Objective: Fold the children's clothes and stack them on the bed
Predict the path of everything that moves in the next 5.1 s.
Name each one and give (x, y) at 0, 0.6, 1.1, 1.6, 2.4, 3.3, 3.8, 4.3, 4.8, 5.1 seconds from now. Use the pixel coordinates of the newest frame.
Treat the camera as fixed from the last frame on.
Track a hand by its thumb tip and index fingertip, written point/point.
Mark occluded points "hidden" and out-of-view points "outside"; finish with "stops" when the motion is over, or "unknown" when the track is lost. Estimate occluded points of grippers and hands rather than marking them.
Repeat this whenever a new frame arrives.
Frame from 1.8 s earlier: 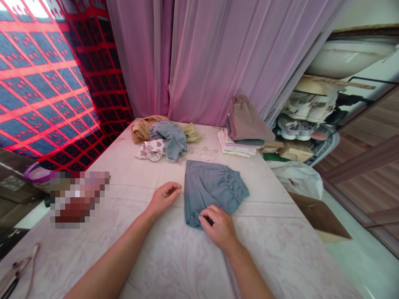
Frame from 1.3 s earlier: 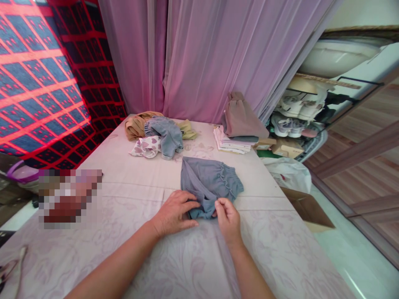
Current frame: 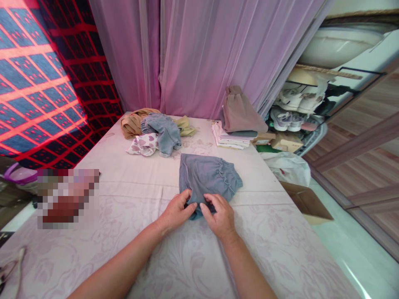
left hand: (195, 204)/(194, 203) (196, 204)/(197, 198) (195, 208)/(194, 203) (197, 216)/(188, 213) (192, 214)/(186, 210) (188, 205)/(194, 197) (193, 198)/(198, 191) (191, 205)/(194, 206) (193, 210)/(199, 199) (197, 211)/(199, 202)
right hand: (203, 204)/(203, 196) (197, 166)/(193, 163) (184, 159)/(183, 157) (190, 150)/(188, 152) (187, 153)/(185, 153) (191, 175)/(190, 175) (198, 204)/(196, 199) (206, 194)/(209, 204) (223, 191)/(220, 190) (190, 165)/(193, 162)

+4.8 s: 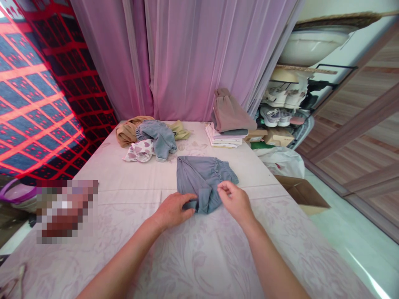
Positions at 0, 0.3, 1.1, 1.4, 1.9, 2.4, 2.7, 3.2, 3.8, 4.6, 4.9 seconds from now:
blue-gray children's pants: (203, 180) (202, 184) (201, 187) (201, 188) (199, 187) (199, 187) (199, 187) (198, 185) (203, 183) stops
left hand: (192, 211)/(197, 200) (196, 212)/(198, 203) (189, 218)/(192, 218) (188, 218)/(193, 214) (186, 218)/(192, 217) (183, 217)/(183, 222) (183, 217)/(183, 223) (182, 225)/(186, 213) (183, 218)/(188, 210) (182, 212)/(189, 205) (182, 210)/(184, 209)
right hand: (220, 190)/(217, 189) (187, 168)/(190, 165) (185, 165)/(182, 162) (181, 161)/(179, 161) (180, 156)/(180, 157) (177, 157)/(178, 157) (177, 157)/(178, 156) (199, 185)/(194, 182) (217, 210)/(210, 212) (210, 211)/(205, 210) (210, 207)/(205, 206)

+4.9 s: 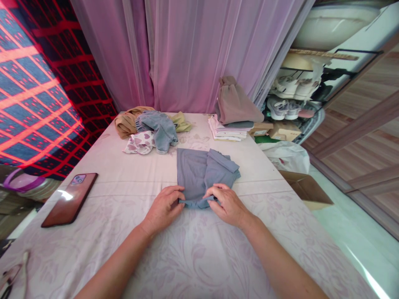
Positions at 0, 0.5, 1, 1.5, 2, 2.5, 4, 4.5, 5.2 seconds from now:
left hand: (181, 203)/(184, 202) (186, 188)/(187, 188) (189, 185)/(191, 182) (201, 206)/(205, 196) (200, 206)/(205, 196) (199, 205)/(204, 198) (184, 194)/(185, 197) (186, 192)/(182, 196) (190, 199)/(185, 173)
right hand: (211, 200)/(205, 199) (204, 180)/(204, 178) (206, 176)/(208, 176) (199, 172)/(197, 166) (237, 169)/(237, 169) (203, 178)/(200, 176) (212, 146)/(210, 143) (214, 185)/(209, 181) (215, 197)/(209, 191)

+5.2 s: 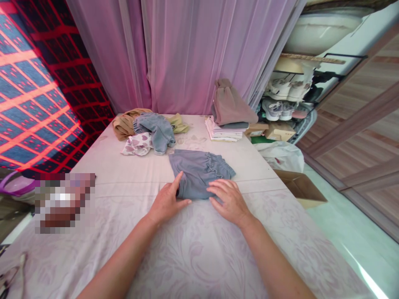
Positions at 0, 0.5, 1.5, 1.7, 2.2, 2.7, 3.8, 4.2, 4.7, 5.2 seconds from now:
left hand: (187, 199)/(182, 173) (184, 181)/(182, 171) (183, 182)/(186, 176) (180, 179)/(185, 181) (183, 186)/(187, 178) (181, 193)/(187, 190) (179, 203)/(184, 200) (180, 206)/(184, 200) stops
right hand: (212, 196)/(206, 190) (208, 184)/(203, 183) (204, 190)/(200, 193) (204, 186)/(201, 188) (197, 190)/(196, 183) (200, 193)/(198, 193) (201, 185)/(200, 189) (180, 156)/(180, 153) (185, 151)/(186, 152) (178, 149)/(179, 149)

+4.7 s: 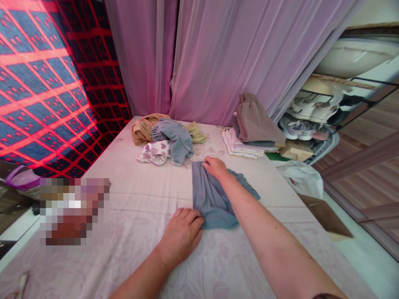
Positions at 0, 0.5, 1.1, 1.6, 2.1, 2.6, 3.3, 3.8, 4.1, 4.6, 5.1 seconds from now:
blue-gray children's pants: (217, 196) (217, 194) (216, 195) (218, 195) (220, 193) (224, 193) stops
left hand: (201, 230)/(204, 224) (201, 230)/(204, 224) (200, 230)/(201, 228) (199, 229)/(202, 225) (196, 228)/(202, 215) (193, 221)/(193, 218) (197, 221)/(196, 220) (196, 224)/(197, 223) (198, 224)/(196, 224) (196, 223)/(198, 220) (197, 213)/(202, 210)
right hand: (203, 164)/(203, 164) (197, 161)/(197, 160) (216, 159)/(215, 160) (227, 165)/(225, 161) (221, 183)/(218, 177) (212, 214)/(208, 214) (202, 220)/(200, 214) (212, 214)/(207, 213) (208, 214)/(205, 210) (212, 214)/(209, 212) (222, 206)/(218, 211)

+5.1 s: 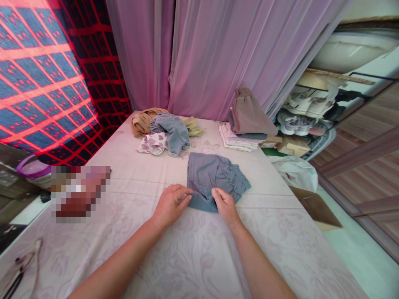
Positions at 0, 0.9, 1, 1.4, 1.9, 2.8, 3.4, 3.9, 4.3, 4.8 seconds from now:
left hand: (190, 196)/(194, 194) (199, 182)/(207, 182) (200, 181)/(207, 181) (200, 188)/(213, 178) (189, 196)/(197, 192) (187, 201)/(193, 189) (186, 201)/(192, 199) (190, 201)/(193, 199) (188, 203)/(193, 196) (192, 197)/(196, 185)
right hand: (212, 190)/(209, 196) (206, 196)/(208, 183) (207, 195)/(209, 184) (212, 192)/(210, 187) (210, 201)/(204, 199) (201, 204)/(196, 203) (198, 207)/(195, 204) (192, 205)/(192, 199) (195, 198)/(194, 198) (202, 195)/(199, 193)

